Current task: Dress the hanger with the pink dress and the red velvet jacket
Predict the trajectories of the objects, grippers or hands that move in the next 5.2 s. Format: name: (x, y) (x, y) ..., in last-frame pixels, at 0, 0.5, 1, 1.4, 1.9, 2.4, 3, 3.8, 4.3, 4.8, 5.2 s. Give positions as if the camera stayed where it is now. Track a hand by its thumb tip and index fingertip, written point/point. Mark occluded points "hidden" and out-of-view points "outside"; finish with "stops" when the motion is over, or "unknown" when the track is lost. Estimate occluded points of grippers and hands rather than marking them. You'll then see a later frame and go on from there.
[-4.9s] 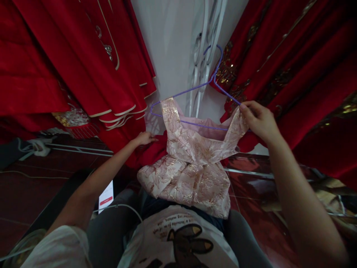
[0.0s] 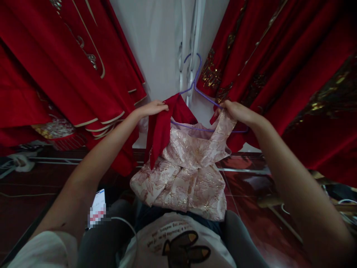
pink brocade dress: (186, 168) (180, 168) (177, 188) stops
red velvet jacket: (163, 127) (158, 124) (162, 116) (173, 116) (177, 124) (183, 131) (185, 131) (186, 129) stops
left hand: (168, 107)/(165, 112) (164, 112)/(156, 117) (162, 109)/(159, 113) (165, 113)/(164, 115) (183, 131)/(182, 132) (184, 132)/(181, 131) (182, 133)/(182, 130) (188, 130)/(185, 131) (187, 133)/(186, 133) (189, 133)/(188, 132) (184, 143)/(183, 136)
right hand: (217, 103)/(217, 114) (190, 114)/(194, 122) (229, 101)/(225, 95) (237, 131)/(245, 119) (197, 123)/(201, 128) (189, 136)/(195, 128) (190, 131)/(192, 128) (192, 128)/(194, 126) (190, 131)/(191, 123) (191, 130)/(192, 121) (192, 149)/(194, 133)

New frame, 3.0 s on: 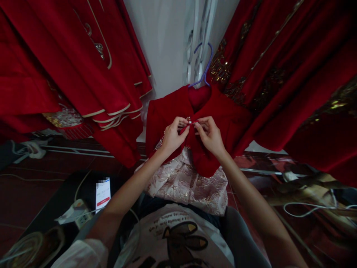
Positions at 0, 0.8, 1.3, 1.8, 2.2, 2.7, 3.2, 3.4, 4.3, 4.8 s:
left hand: (188, 128)/(188, 124) (194, 125)/(191, 126) (193, 128)/(192, 127) (195, 128)/(194, 127) (189, 138)/(188, 131) (181, 146)/(180, 146) (177, 139)/(175, 138) (172, 136)/(170, 134) (168, 129)/(168, 130) (170, 133)/(169, 131)
right hand: (196, 125)/(198, 123) (198, 123)/(200, 121) (196, 126)/(198, 118) (197, 124)/(199, 116) (197, 145)/(200, 129) (186, 151)/(186, 144) (175, 145)/(180, 137) (176, 142)/(180, 136) (173, 132)/(175, 129) (174, 130)/(174, 128)

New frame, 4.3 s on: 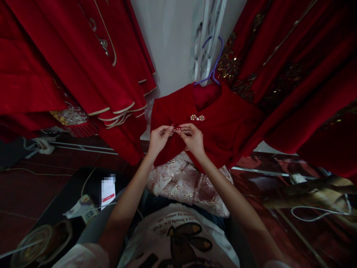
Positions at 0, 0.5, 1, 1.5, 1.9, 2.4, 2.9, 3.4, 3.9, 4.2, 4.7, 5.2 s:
left hand: (173, 128)/(173, 129) (175, 132)/(174, 130) (168, 150)/(169, 146) (179, 160)/(181, 155) (179, 158)/(180, 155) (179, 159)/(180, 155) (181, 159)/(181, 156) (176, 153)/(176, 148) (181, 158)/(181, 155) (183, 158)/(181, 156) (177, 144)/(177, 140) (177, 135)/(177, 131)
right hand: (178, 131)/(180, 128) (179, 129)/(179, 127) (189, 151)/(190, 147) (187, 159)/(189, 153) (183, 160)/(184, 151) (188, 155)/(188, 148) (185, 154)/(185, 150) (188, 154)/(186, 150) (190, 155)/(189, 152) (187, 157)/(188, 154) (187, 160)/(190, 158) (194, 161)/(196, 159)

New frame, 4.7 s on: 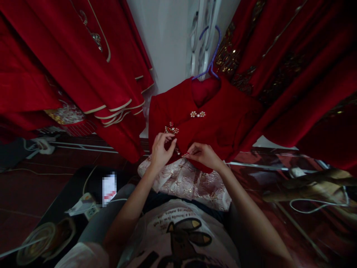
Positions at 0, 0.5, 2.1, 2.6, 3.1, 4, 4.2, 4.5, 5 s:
pink brocade dress: (185, 182) (185, 182) (185, 182) (185, 182) (192, 159) (191, 160) (189, 161) (191, 165) (191, 165)
red velvet jacket: (199, 121) (199, 122) (202, 122) (203, 99) (205, 100) (232, 157) stops
left hand: (176, 141)/(175, 136) (175, 131)/(176, 128) (201, 116)/(200, 115) (179, 105)/(176, 110) unknown
right hand: (186, 156)/(189, 154) (193, 157)/(195, 155) (212, 117)/(209, 112) (220, 111)/(238, 104) (243, 93)/(251, 102) (266, 101)/(260, 101) (268, 117)/(264, 117) (255, 139)/(250, 140) (264, 136)/(260, 136)

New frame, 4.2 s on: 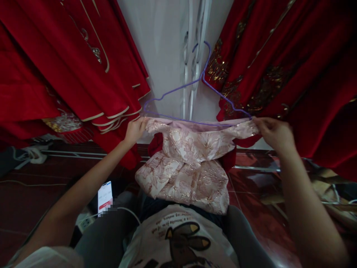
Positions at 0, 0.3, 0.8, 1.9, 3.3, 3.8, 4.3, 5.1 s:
red velvet jacket: (226, 160) (226, 160) (226, 160) (226, 160) (226, 160) (188, 153) (149, 146) (152, 122)
left hand: (148, 120)/(148, 125) (169, 137)/(166, 137) (184, 130)/(182, 131) (184, 129)/(182, 131) unknown
right hand: (256, 122)/(253, 122) (245, 142)/(241, 143) (253, 139)/(250, 139) (237, 102)/(234, 106) (234, 103)/(232, 109) (234, 104)/(231, 109) (235, 104)/(232, 109) (232, 108)/(236, 112)

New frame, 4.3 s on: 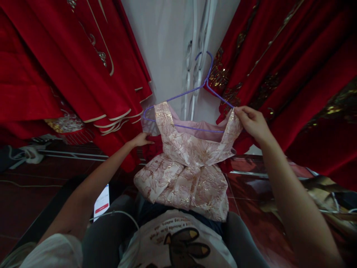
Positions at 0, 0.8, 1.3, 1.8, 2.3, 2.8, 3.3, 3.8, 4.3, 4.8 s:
pink brocade dress: (187, 167) (189, 170) (188, 168) (184, 168) (183, 187) stops
red velvet jacket: (150, 149) (154, 126) (169, 124) (165, 121) (177, 111) (192, 112) (192, 114) (193, 128) stops
purple wire hanger: (206, 85) (202, 83) (201, 87) (199, 86) (198, 87) (200, 87) stops
left hand: (157, 143)/(152, 140) (174, 98)/(168, 100) (174, 109)/(175, 104) (167, 112)/(166, 109) (166, 104)/(163, 107) (170, 106)/(164, 111) (170, 110)/(166, 109) (185, 128)/(189, 126) (189, 132)/(188, 128) (188, 131)/(188, 128)
right hand: (235, 110)/(232, 114) (233, 114)/(237, 118) (228, 106)/(234, 118) (197, 121)/(202, 121) (221, 102)/(220, 95) (273, 119)/(267, 111) (229, 127)/(231, 117) (192, 130)/(194, 123) (195, 134)/(200, 125) (197, 128)/(200, 122)

